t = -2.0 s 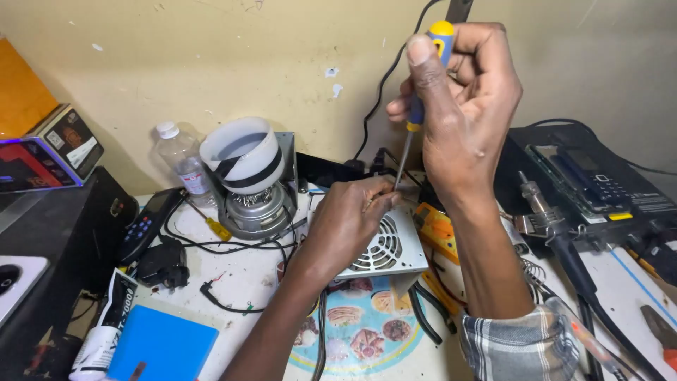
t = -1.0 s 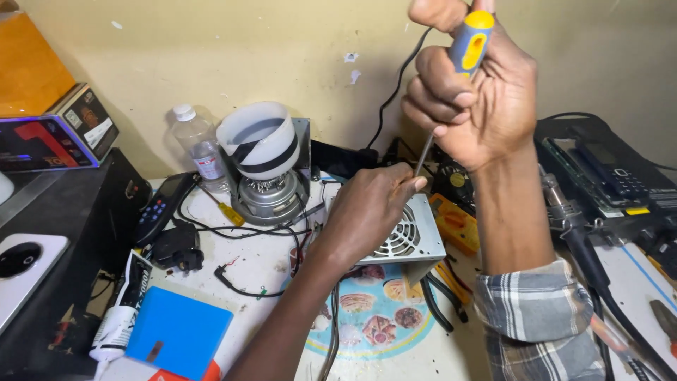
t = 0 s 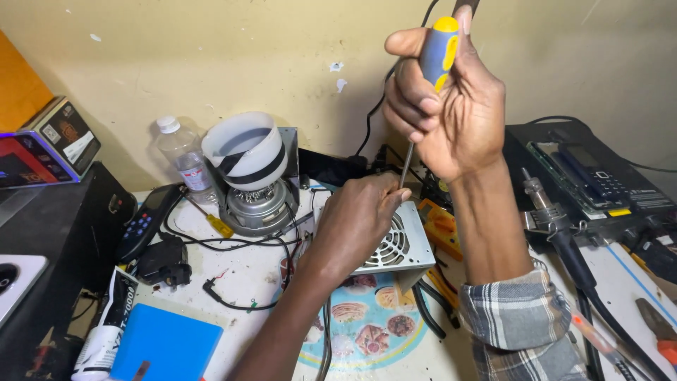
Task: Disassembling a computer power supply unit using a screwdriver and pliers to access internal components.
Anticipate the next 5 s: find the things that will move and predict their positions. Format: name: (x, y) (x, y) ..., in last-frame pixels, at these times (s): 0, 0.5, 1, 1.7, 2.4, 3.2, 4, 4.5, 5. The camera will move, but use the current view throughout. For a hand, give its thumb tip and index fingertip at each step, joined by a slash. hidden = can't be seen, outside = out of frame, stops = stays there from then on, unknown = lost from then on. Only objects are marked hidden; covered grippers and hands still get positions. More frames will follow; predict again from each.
blue and yellow screwdriver: (426, 104) (411, 108) (411, 105) (409, 114) (446, 109) (537, 98) (378, 149) (363, 159) (370, 191)
grey metal power supply unit: (383, 243) (386, 246) (381, 243) (382, 245) (382, 244) (380, 244) (363, 254) (361, 255) (369, 253)
left hand: (407, 191)/(385, 212) (404, 193)/(387, 209) (397, 192)/(386, 204) (405, 193)/(397, 199) (394, 209)/(396, 202) (394, 201)/(385, 197) (334, 251)/(346, 255) (343, 260)/(337, 266) (359, 256)/(327, 279)
right hand: (465, 23)/(389, 46) (451, 31)/(386, 52) (452, 32)/(368, 49) (391, 154)/(406, 147) (410, 163)/(417, 171) (446, 154)/(446, 150) (348, 210)/(348, 210) (338, 221)/(342, 221) (350, 129)/(369, 50)

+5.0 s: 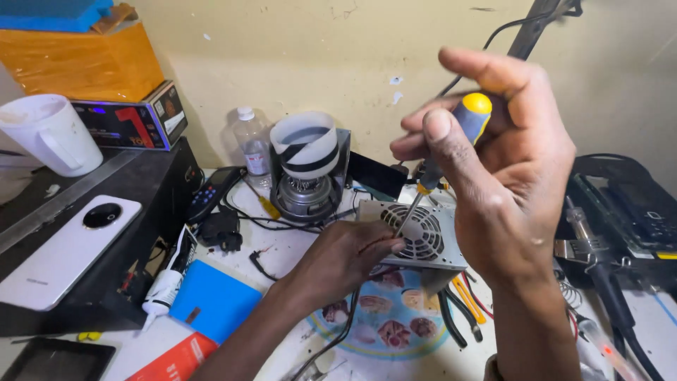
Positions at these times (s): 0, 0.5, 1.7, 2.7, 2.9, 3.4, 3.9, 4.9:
blue and yellow screwdriver: (436, 169) (423, 169) (435, 174) (431, 183) (454, 170) (430, 172) (410, 178) (417, 176)
left hand: (403, 243)/(371, 258) (402, 245)/(383, 261) (408, 249)/(378, 260) (405, 244)/(375, 259) (409, 244)/(385, 261) (408, 247)/(377, 258) (406, 243)/(370, 263) (406, 242)/(367, 257)
right hand: (432, 115)/(454, 62) (448, 90)/(432, 111) (499, 86)/(420, 107) (498, 107)/(416, 127) (502, 87)/(424, 126) (483, 96)/(401, 141) (441, 121)/(440, 127) (446, 118)/(425, 125)

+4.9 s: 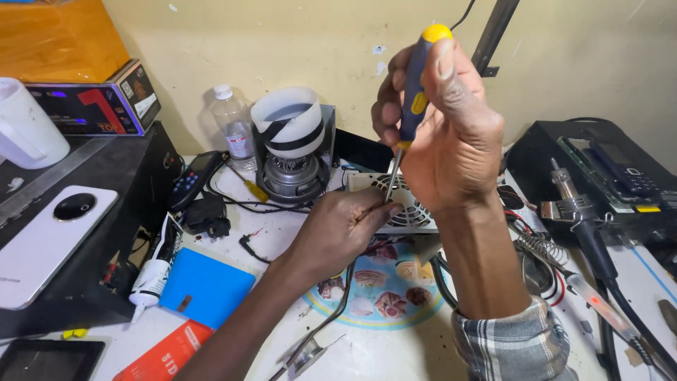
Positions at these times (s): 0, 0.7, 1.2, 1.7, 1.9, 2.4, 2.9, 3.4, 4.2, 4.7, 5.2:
blue and yellow screwdriver: (409, 127) (428, 131) (431, 125) (464, 116) (443, 122) (445, 121) (476, 112) (460, 123) (351, 198) (358, 194) (356, 194)
grey metal power supply unit: (396, 210) (401, 209) stops
left hand: (399, 206)/(360, 225) (402, 214)/(370, 224) (382, 231)/(391, 202) (384, 235)/(386, 223) (383, 238)/(378, 215) (379, 239)/(379, 218) (380, 244)/(382, 259) (367, 250)/(378, 231) (370, 250)/(366, 248) (367, 250)/(376, 231) (369, 253)/(376, 229)
right hand: (439, 56)/(414, 73) (489, 74)/(376, 92) (388, 185)/(379, 172) (408, 175)/(400, 156) (397, 183)/(392, 166) (397, 183)/(390, 164) (418, 174)/(410, 153) (427, 169)/(410, 160) (375, 219)/(382, 221) (376, 213)/(382, 218) (373, 213)/(380, 214)

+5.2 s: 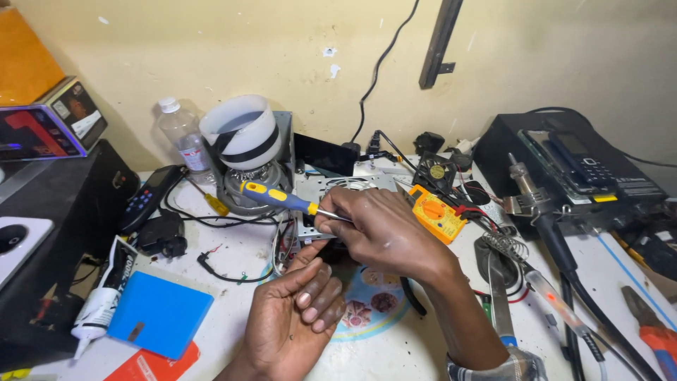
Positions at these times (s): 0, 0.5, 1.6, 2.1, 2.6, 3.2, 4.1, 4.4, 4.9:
blue and yellow screwdriver: (301, 205) (307, 206) (379, 154) (407, 148) (375, 162) (413, 247) hidden hidden hidden
dusty black fan with green label: hidden hidden hidden hidden hidden hidden (363, 247) (348, 246) (348, 267)
left hand: (319, 265)/(327, 239) (309, 265)/(324, 240) (193, 184)/(212, 189) (169, 133)/(212, 136) (182, 117)/(203, 115) (224, 151)/(216, 146) (335, 260)/(337, 188) (330, 230)/(322, 183) (318, 202)/(315, 179)
right hand: (320, 224)/(329, 223) (325, 226)/(335, 217) (389, 187)/(389, 164) (417, 176)/(418, 155) (389, 180)/(389, 168) (425, 253)/(416, 240) (364, 274)/(363, 261) (364, 277)/(364, 271) (373, 299)/(373, 291)

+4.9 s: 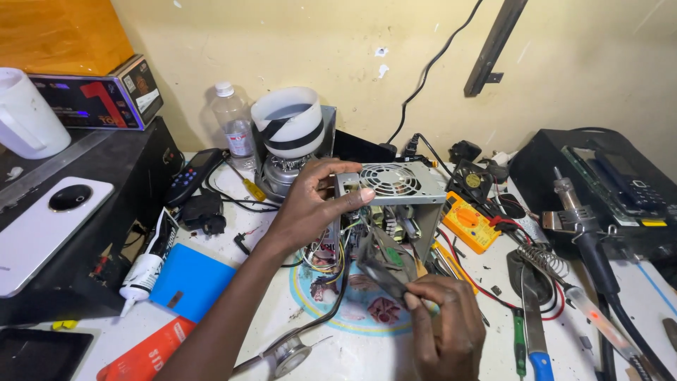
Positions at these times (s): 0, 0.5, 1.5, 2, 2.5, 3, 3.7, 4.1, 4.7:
blue and yellow screwdriver: hidden hidden hidden (434, 234) (588, 144) (443, 181) (423, 177) (431, 172) (425, 184)
grey metal power supply unit: (388, 205) (384, 204) (378, 196) (375, 192) (377, 196) (375, 194) stops
dusty black fan with green label: (388, 262) (389, 259) (380, 235) stops
left hand: (368, 194)/(364, 172) (360, 180)/(351, 167) (346, 165)/(346, 166) (339, 160)/(341, 163) (342, 220)/(346, 163) (345, 222)/(341, 163) (344, 220)/(340, 161) (345, 218)/(342, 161) (353, 221)/(346, 164)
right hand: (413, 295)/(414, 287) (408, 295)/(408, 292) (440, 221)/(431, 220) (435, 248)/(432, 231) (595, 139)/(588, 128) (422, 188)/(479, 151) (401, 184)/(448, 156) (410, 177)/(450, 150) (413, 189)/(448, 179)

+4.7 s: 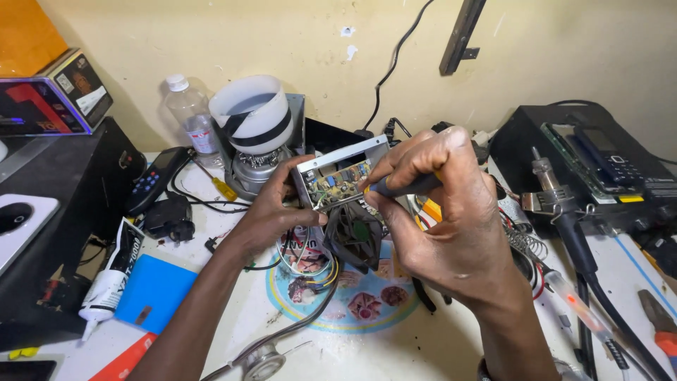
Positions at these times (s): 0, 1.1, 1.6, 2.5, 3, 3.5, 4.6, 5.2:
blue and yellow screwdriver: (385, 187) (386, 237) (374, 257) (442, 337) (431, 314) (441, 334) (431, 319) (407, 310)
grey metal power supply unit: (347, 184) (349, 197) (353, 201) (362, 199) (354, 195) (363, 204) (348, 193) (336, 188)
left hand: (323, 221)/(314, 158) (330, 231)/(316, 160) (333, 236)/(320, 160) (354, 258)/(303, 184) (350, 252)/(297, 184) (369, 263)/(306, 196) (335, 252)/(297, 195) (327, 244)/(286, 180)
right hand: (375, 192)/(408, 183) (369, 247)/(426, 261) (387, 280)/(359, 242) (427, 335)/(402, 303) (452, 332)/(401, 289) (431, 334)/(408, 306) (450, 351)/(394, 297) (404, 319)/(391, 287)

